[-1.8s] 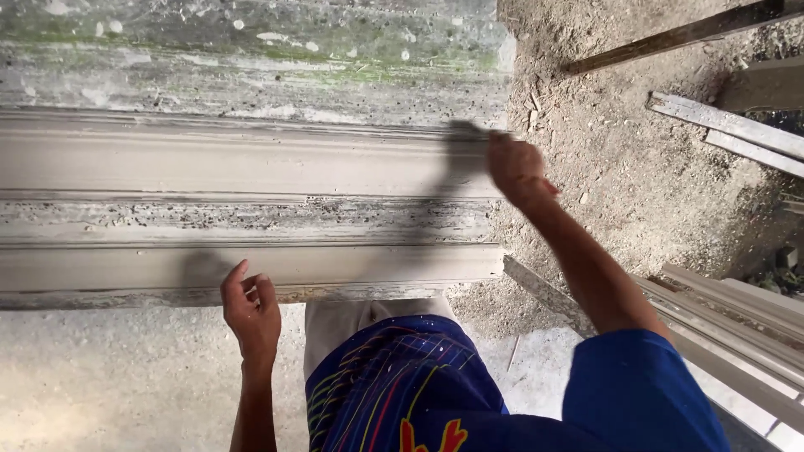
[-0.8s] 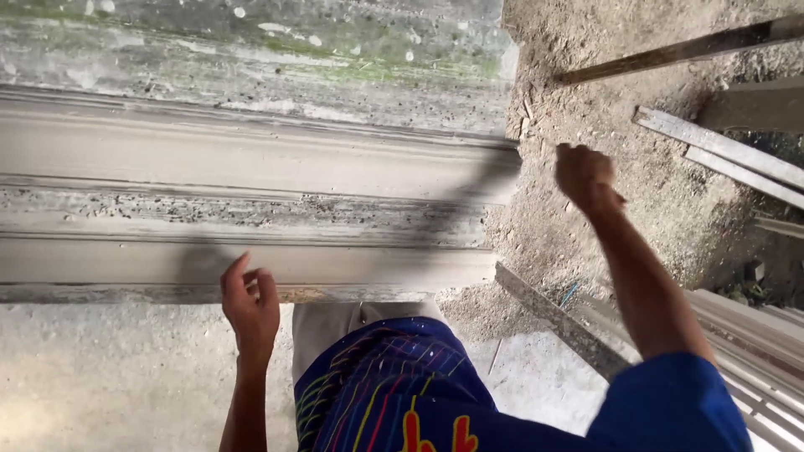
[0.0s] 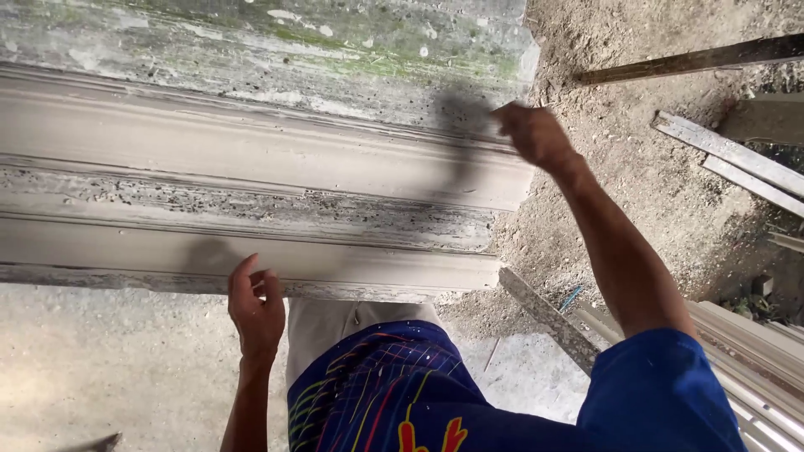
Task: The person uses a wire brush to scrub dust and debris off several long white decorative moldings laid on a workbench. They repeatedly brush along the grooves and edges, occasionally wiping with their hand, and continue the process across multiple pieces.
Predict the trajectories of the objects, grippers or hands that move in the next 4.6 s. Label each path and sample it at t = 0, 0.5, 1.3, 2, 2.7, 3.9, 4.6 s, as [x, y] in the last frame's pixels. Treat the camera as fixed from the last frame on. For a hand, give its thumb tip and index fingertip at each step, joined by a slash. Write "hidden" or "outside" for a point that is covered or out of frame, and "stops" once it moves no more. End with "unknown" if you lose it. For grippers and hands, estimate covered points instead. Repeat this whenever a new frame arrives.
metal scraper with red-tipped handle: [511, 118] [497, 84] [533, 111] [456, 132] [76, 72] outside outside
left hand: [269, 276]/[255, 258] [261, 284]/[247, 266] [261, 301]/[247, 284] [244, 313]/[230, 298] [34, 334]/[18, 319] outside outside
right hand: [494, 120]/[496, 129] [496, 78]/[492, 76] [542, 111]/[539, 121] [448, 139]/[449, 129] [44, 82]/[71, 69] outside outside

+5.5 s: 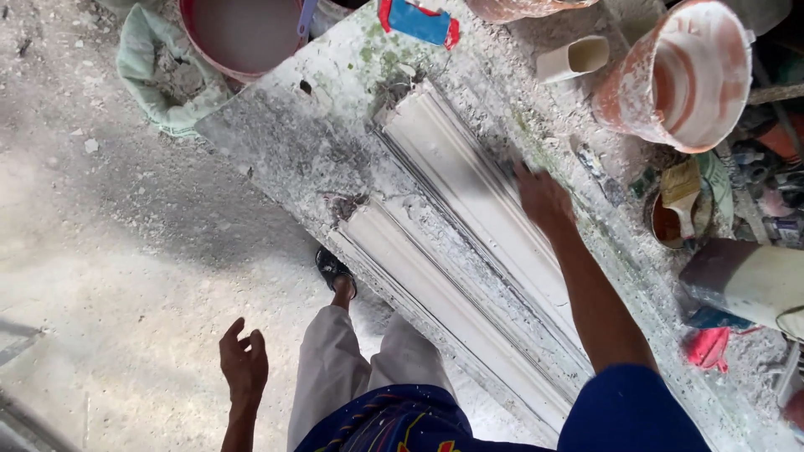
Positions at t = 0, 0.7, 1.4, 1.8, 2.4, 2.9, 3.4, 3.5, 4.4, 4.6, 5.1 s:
metal scraper with red-tipped handle: [526, 173] [290, 96] [278, 52] [260, 63] [277, 88] [374, 215] [423, 308] [401, 286] [419, 314] [352, 244] [345, 240]
left hand: [252, 333]/[239, 321] [222, 367]/[209, 356] [220, 383]/[209, 373] [216, 407]/[206, 401] [233, 391]/[220, 385] [243, 350]/[230, 343] [252, 338]/[239, 329] [253, 341]/[241, 331] [268, 391]/[255, 379] [251, 374]/[239, 362] [163, 315]/[152, 304]
right hand: [520, 180]/[517, 167] [296, 102]/[283, 72] [280, 56]/[297, 66] [255, 65]/[264, 63] [298, 103]/[291, 98] [378, 232]/[373, 212] [419, 315]/[421, 311] [401, 302]/[404, 298] [415, 328]/[411, 306] [359, 273]/[347, 245] [345, 263]/[337, 237]

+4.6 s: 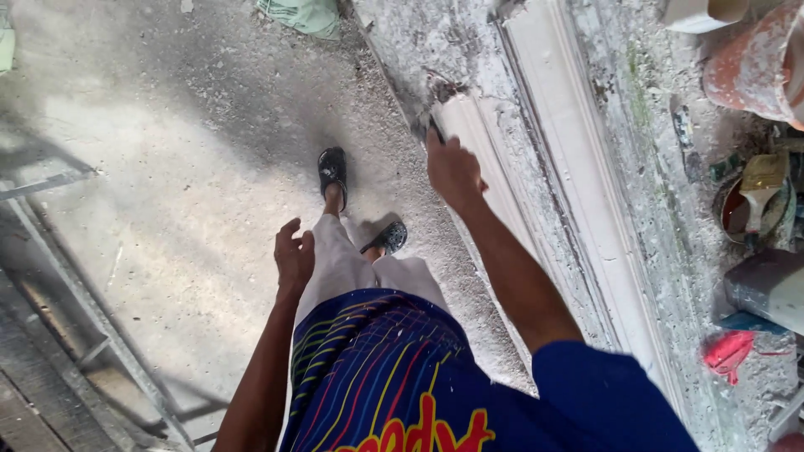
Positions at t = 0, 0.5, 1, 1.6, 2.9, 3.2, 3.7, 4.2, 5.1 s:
metal scraper with red-tipped handle: [437, 137] [433, 129] outside [413, 10] [428, 192] [419, 129] [492, 282] [554, 400] outside
left hand: [307, 237]/[296, 225] [246, 154]/[237, 144] [274, 123]/[263, 111] [200, 17]/[192, 8] outside [412, 8]/outside [430, 45]/[442, 35] [527, 222]/[534, 208] [599, 365]/[607, 360]
right hand: [436, 167]/[431, 138] [428, 151]/[427, 125] [397, 20]/outside outside/[424, 19] [432, 192]/[423, 186] [429, 125]/[427, 138] [498, 283]/[494, 281] [558, 402]/[551, 392] outside

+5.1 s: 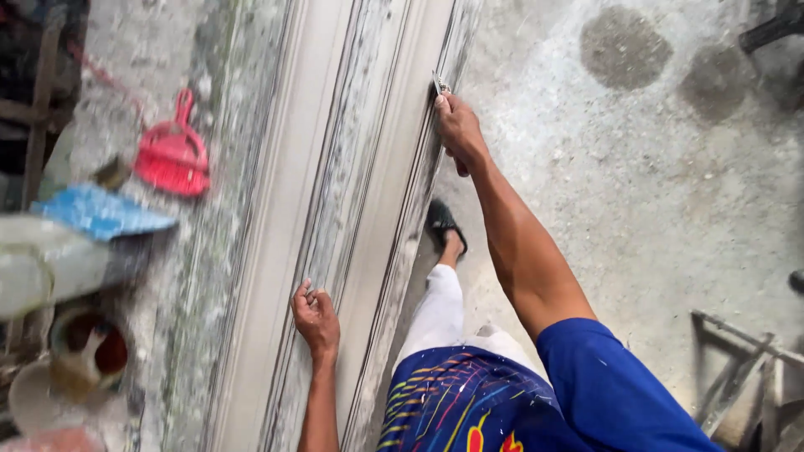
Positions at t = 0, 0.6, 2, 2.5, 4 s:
metal scraper with red-tipped handle: [442, 100] outside outside outside outside
left hand: [320, 291]/[309, 279] [367, 122]/[351, 114] outside outside outside
right hand: [441, 96]/[438, 96] outside outside outside outside

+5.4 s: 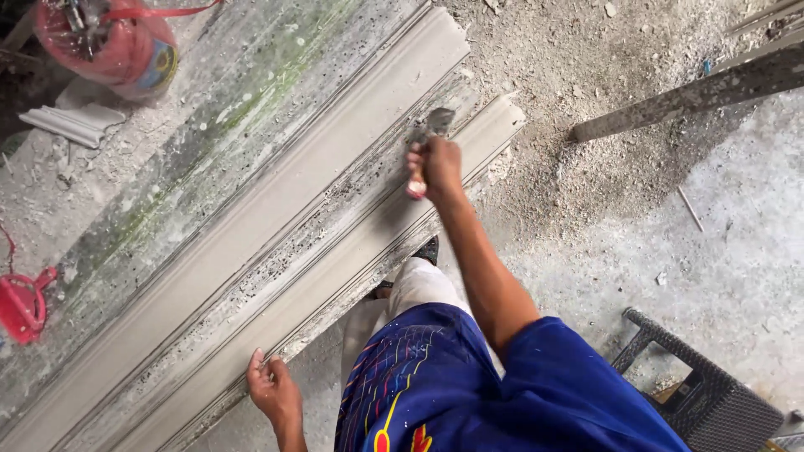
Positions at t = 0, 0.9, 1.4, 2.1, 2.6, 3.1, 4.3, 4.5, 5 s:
metal scraper with red-tipped handle: [432, 138] [440, 194] [346, 242] [217, 324] [218, 332] [178, 369] [145, 416] [118, 427] outside
left hand: [276, 359]/[260, 351] [291, 337]/[278, 328] [268, 369]/[257, 363] [267, 415]/[255, 415] [276, 429]/[265, 430] [264, 446]/[253, 447] outside outside outside
right hand: [427, 144]/[419, 143] [441, 205]/[443, 189] [350, 257]/[349, 241] [232, 328]/[219, 326] [233, 331]/[217, 335] [187, 368]/[176, 372] [158, 417]/[139, 420] [118, 428]/[102, 429] outside

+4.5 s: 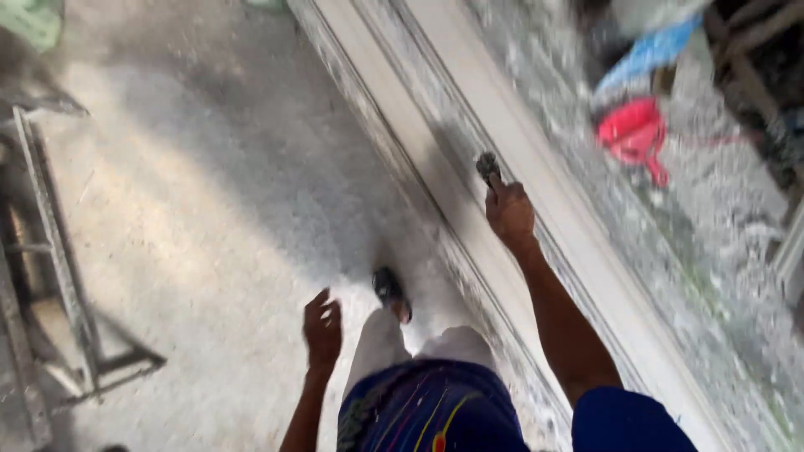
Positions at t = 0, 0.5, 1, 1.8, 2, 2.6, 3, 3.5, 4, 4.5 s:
metal scraper with red-tipped handle: [494, 181] [611, 52] [438, 86] [393, 49] [406, 103] [493, 387] outside outside outside outside
left hand: [337, 292]/[327, 280] [258, 237]/[252, 233] [236, 96]/[231, 94] [339, 37]/[335, 25] [398, 84]/[386, 69] [503, 356]/[504, 350] outside outside outside outside
right hand: [494, 183]/[496, 164] [595, 68]/[604, 45] [433, 99]/[434, 86] [390, 65]/[392, 45] [394, 125]/[403, 105] [471, 390]/[493, 387] outside outside outside outside

